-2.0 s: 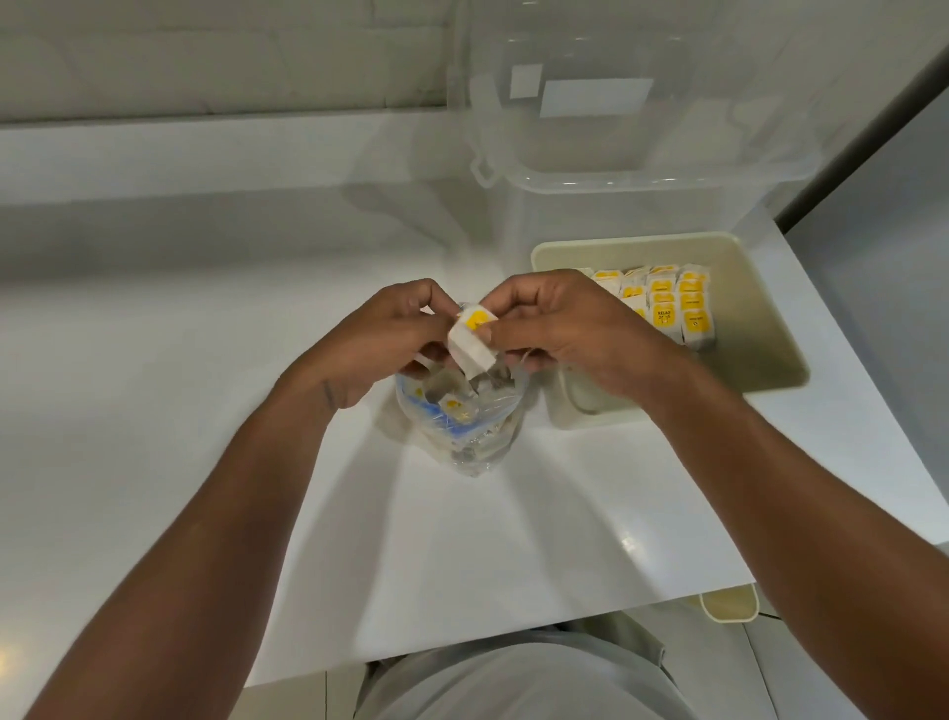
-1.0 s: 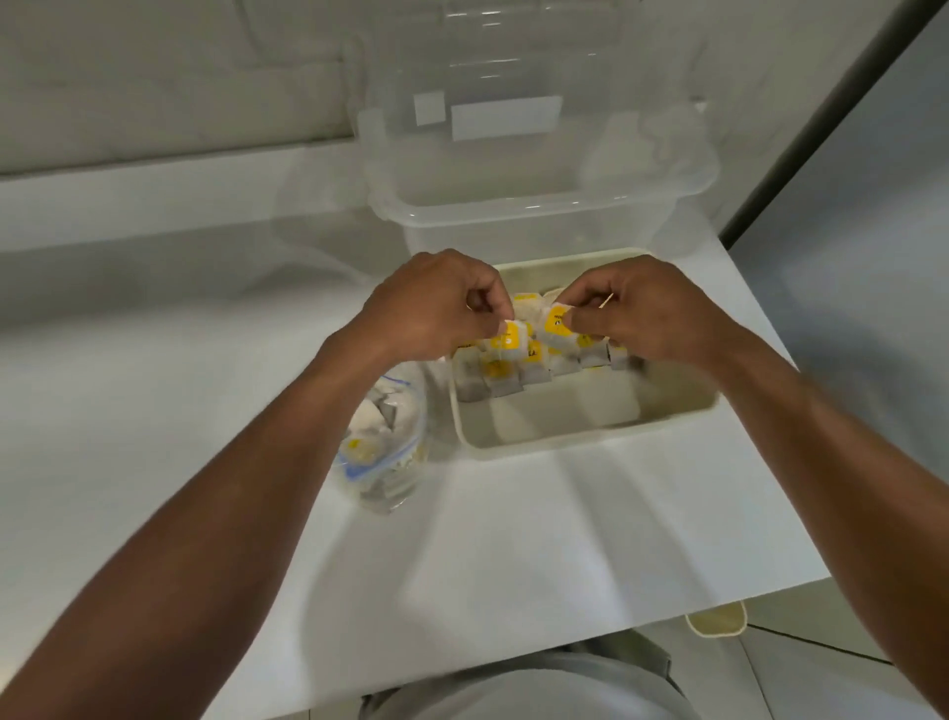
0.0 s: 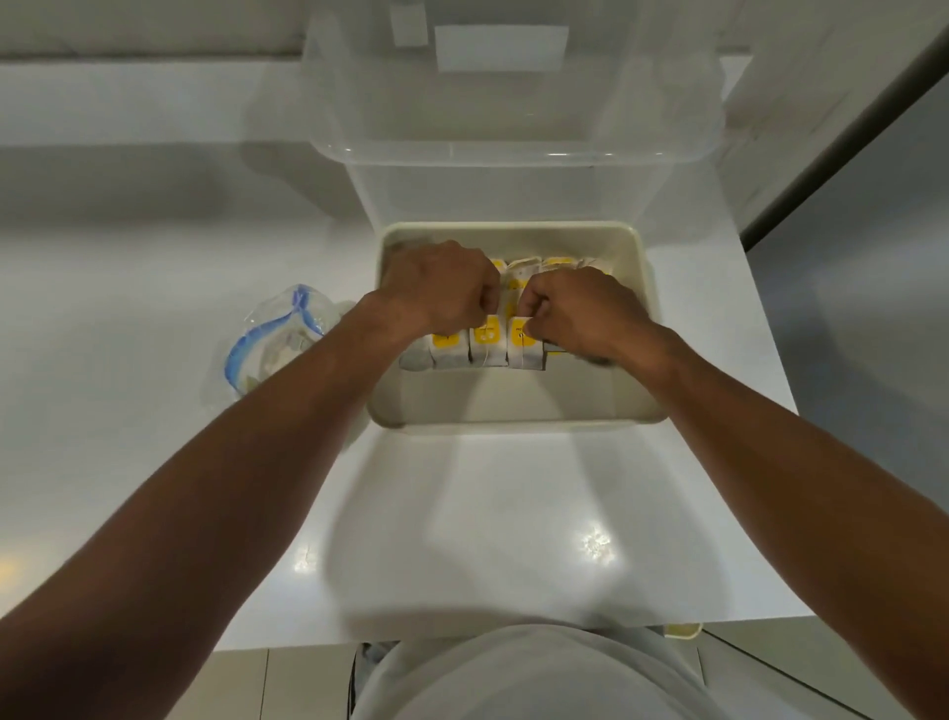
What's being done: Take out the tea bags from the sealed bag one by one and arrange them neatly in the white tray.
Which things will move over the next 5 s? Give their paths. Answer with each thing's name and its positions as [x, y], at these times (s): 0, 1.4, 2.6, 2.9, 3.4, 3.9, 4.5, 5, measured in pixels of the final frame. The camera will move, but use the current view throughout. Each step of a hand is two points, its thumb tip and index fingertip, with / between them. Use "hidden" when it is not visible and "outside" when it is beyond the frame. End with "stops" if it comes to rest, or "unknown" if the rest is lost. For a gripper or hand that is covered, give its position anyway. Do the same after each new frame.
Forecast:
white tea bag with yellow tag: hidden hidden hidden hidden [264, 358] [268, 331] [309, 334] [297, 329]
left hand: [479, 305]/[488, 309] [446, 325]/[433, 303] [255, 386]/[258, 377] [271, 399]/[264, 378] [250, 346]/[255, 327] [281, 369]/[274, 367] [255, 346]/[269, 334] [263, 353]/[274, 339]
right hand: [528, 324]/[522, 318] [451, 328]/[466, 316] [280, 365]/[281, 362] [282, 364]/[280, 360] [251, 379]/[265, 336] [273, 331]/[278, 322] [311, 332]/[305, 316] [262, 338]/[272, 326]

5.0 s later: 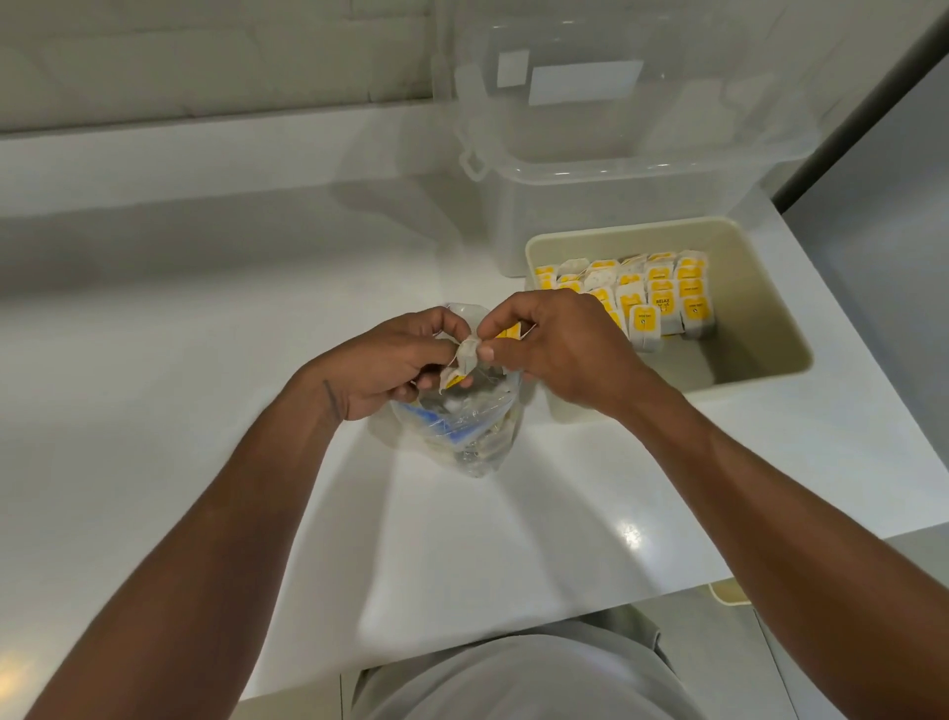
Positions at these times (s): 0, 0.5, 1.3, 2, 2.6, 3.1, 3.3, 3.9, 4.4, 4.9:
white tea bag with yellow tag: [509, 333] [503, 341] [477, 374] [511, 367] [693, 323] [718, 307] [732, 321] [712, 320] [721, 321] [712, 319]
white tea bag with yellow tag: [460, 364] [467, 356] [459, 350] [482, 360] [650, 315] [680, 318] [699, 330] [687, 326] [674, 324] [674, 324]
left hand: [460, 362]/[467, 348] [453, 381]/[472, 352] [463, 346]/[461, 357] [476, 350]/[477, 357] [627, 306]/[633, 304] [654, 307]/[659, 297] [676, 331]/[683, 323] [669, 310]/[655, 307] [672, 307]/[649, 293] [694, 325]/[648, 296]
right hand: [479, 344]/[482, 334] [499, 339]/[504, 322] [481, 378]/[481, 364] [508, 350]/[507, 343] [688, 313]/[688, 305] [717, 290]/[717, 284] [728, 309]/[727, 308] [715, 287]/[708, 294] [723, 282]/[719, 291] [695, 312]/[694, 305]

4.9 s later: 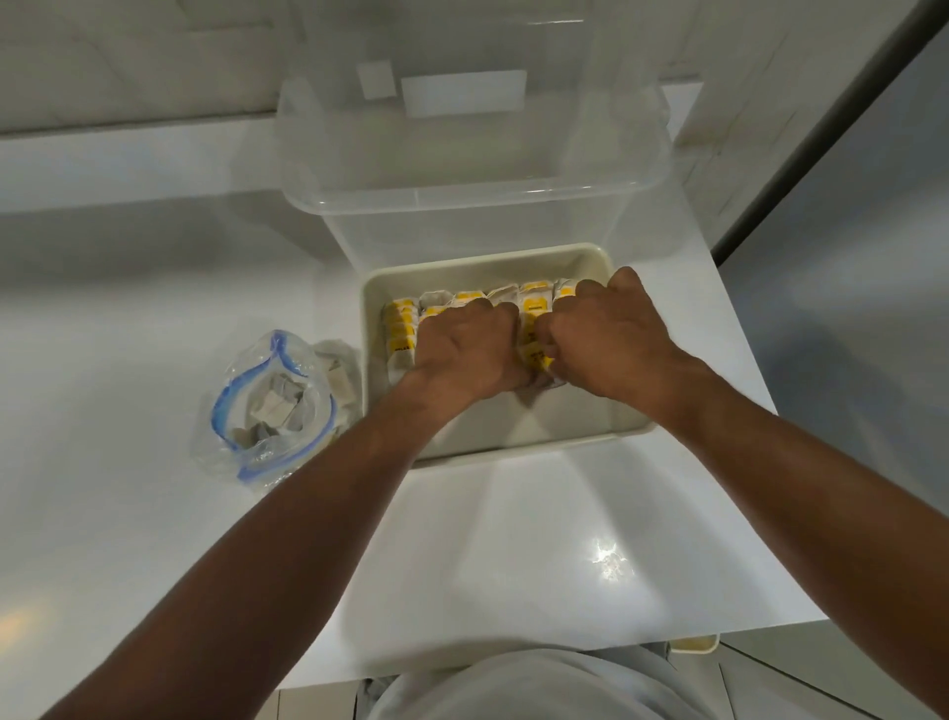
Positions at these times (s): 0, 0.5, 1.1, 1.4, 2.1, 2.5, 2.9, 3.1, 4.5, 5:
white tea bag with yellow tag: hidden hidden hidden hidden hidden [240, 423] [247, 412] [262, 412] [283, 393] [275, 421]
left hand: [548, 367]/[510, 330] [470, 354]/[446, 337] [292, 403]/[276, 385] [269, 427]/[263, 397] [262, 436]/[265, 440] [230, 391]/[236, 396] [230, 404]/[239, 393] [237, 404]/[251, 392] [211, 403]/[203, 397] [206, 400]/[205, 399]
right hand: [549, 353]/[551, 345] [472, 351]/[475, 346] [305, 389]/[297, 373] [265, 412]/[245, 399] [281, 444]/[284, 413] [224, 447]/[246, 389] [220, 424]/[248, 399] [212, 430]/[232, 391] [256, 400]/[278, 369] [275, 400]/[278, 404]

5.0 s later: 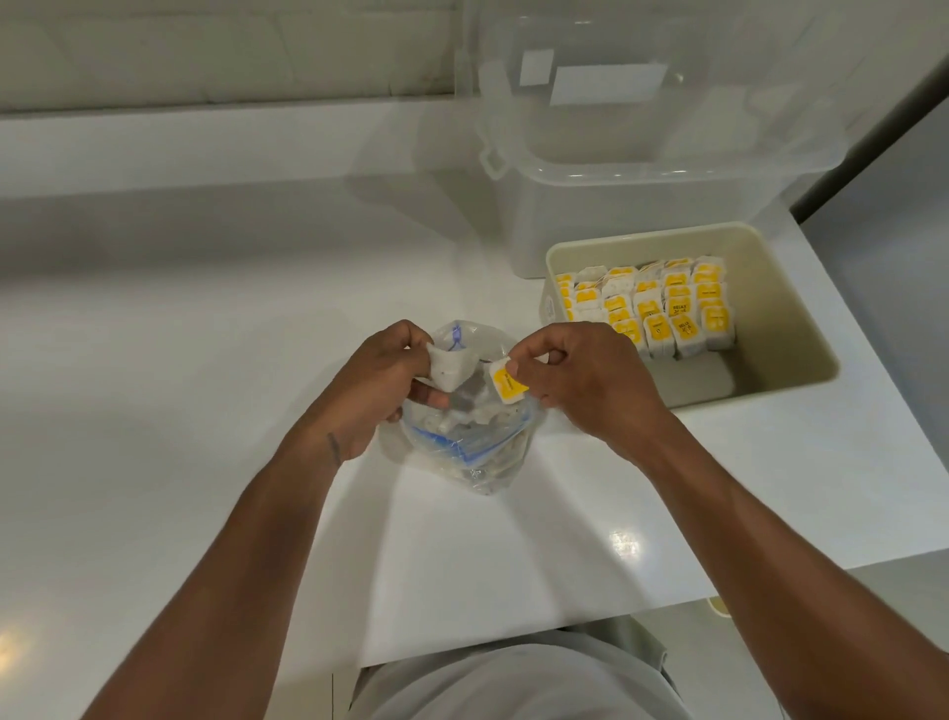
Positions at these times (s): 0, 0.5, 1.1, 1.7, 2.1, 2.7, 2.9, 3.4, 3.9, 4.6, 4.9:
white tea bag with yellow tag: [507, 380] [509, 370] [529, 329] [521, 358] [508, 371] [536, 350] [537, 335] [509, 365] [532, 349] [726, 280] [670, 319]
white tea bag with yellow tag: [451, 365] [470, 378] [467, 338] [475, 360] [473, 359] [480, 357] [486, 348] [478, 358] [498, 334] [673, 281] [623, 326]
left hand: [422, 365]/[432, 362] [487, 393]/[502, 335] [474, 333]/[453, 343] [473, 345]/[466, 348] [463, 348]/[480, 345] [477, 341]/[479, 351] [493, 342]/[480, 356] [481, 364]/[495, 328] [510, 335]/[517, 299] [675, 269]/[688, 262] [626, 304]/[625, 304]
right hand: [508, 360]/[509, 364] [509, 345]/[510, 349] [526, 333]/[516, 331] [513, 341]/[521, 339] [504, 362]/[512, 358] [531, 342]/[535, 339] [540, 334]/[534, 328] [509, 364]/[510, 347] [532, 342]/[534, 327] [731, 274]/[728, 260] [672, 317]/[673, 306]

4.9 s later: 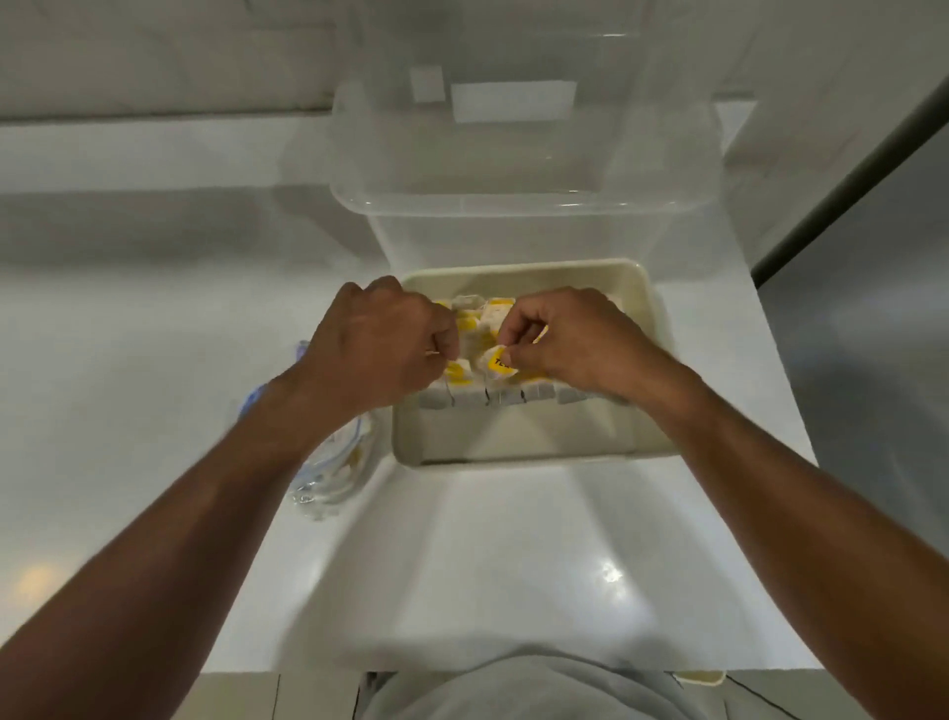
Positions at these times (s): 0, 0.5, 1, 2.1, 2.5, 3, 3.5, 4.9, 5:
white tea bag with yellow tag: [500, 364] [468, 407] [472, 400] [458, 389] stops
white tea bag with yellow tag: [452, 367] [423, 403] [425, 403] [431, 410] [426, 401] stops
left hand: [446, 345]/[453, 343] [423, 337]/[426, 349] [428, 344]/[420, 345] [435, 402]/[426, 348] [446, 388]/[440, 362] [347, 381]/[344, 362] [299, 445]/[316, 421] [322, 444]/[342, 431] [323, 436]/[339, 427]
right hand: [501, 361]/[504, 349] [465, 401]/[461, 386] [468, 389]/[464, 376] [465, 404]/[475, 377] [447, 397]/[469, 390] [377, 371]/[391, 373] [298, 421]/[282, 405] [299, 404]/[281, 380] [302, 405]/[281, 384]

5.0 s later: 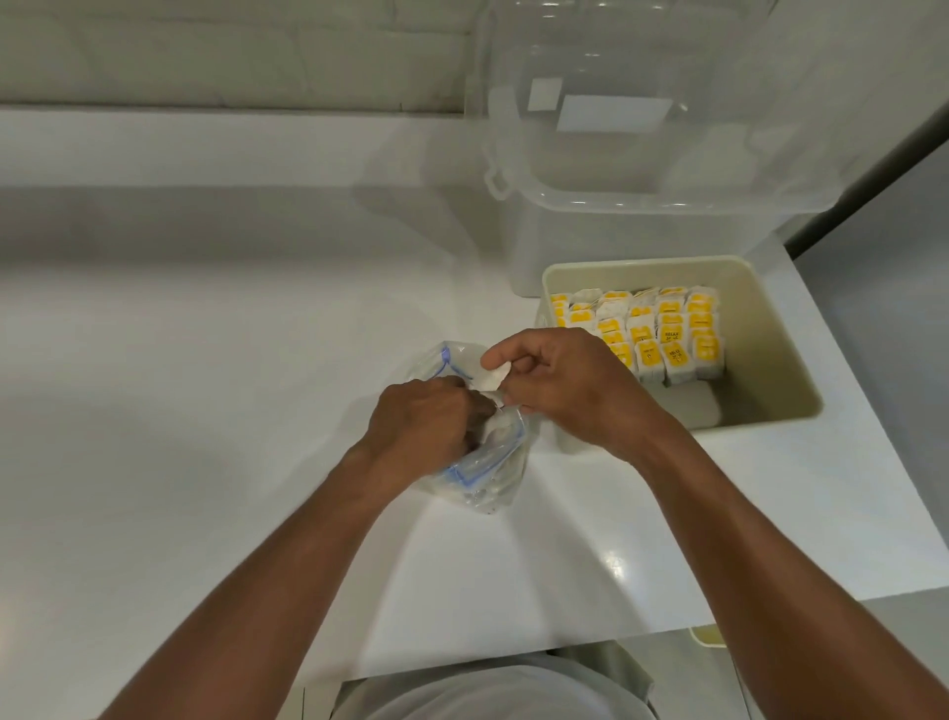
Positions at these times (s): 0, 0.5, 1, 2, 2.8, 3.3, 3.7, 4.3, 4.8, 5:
white tea bag with yellow tag: [494, 377] [517, 342] [493, 381] [477, 416] [647, 326] [686, 375] [670, 376] [669, 372] [658, 380] [658, 380]
white tea bag with yellow tag: hidden [462, 398] [458, 409] [448, 382] [604, 327] [646, 377] [643, 378] [632, 377] stops
left hand: [483, 422]/[488, 413] [446, 403]/[467, 393] [460, 401]/[465, 405] [460, 362]/[446, 373] [617, 310]/[615, 312] [640, 363]/[658, 364] [639, 354]/[655, 357] [633, 350]/[624, 335] [625, 374]/[602, 344] [636, 368]/[617, 347]
right hand: [507, 386]/[482, 366] [507, 334]/[506, 337] [494, 364]/[494, 356] [488, 392]/[492, 382] [663, 310]/[664, 300] [689, 363]/[691, 357] [668, 352]/[662, 350] [663, 350]/[664, 332] [655, 378]/[660, 369] [656, 381]/[664, 372]

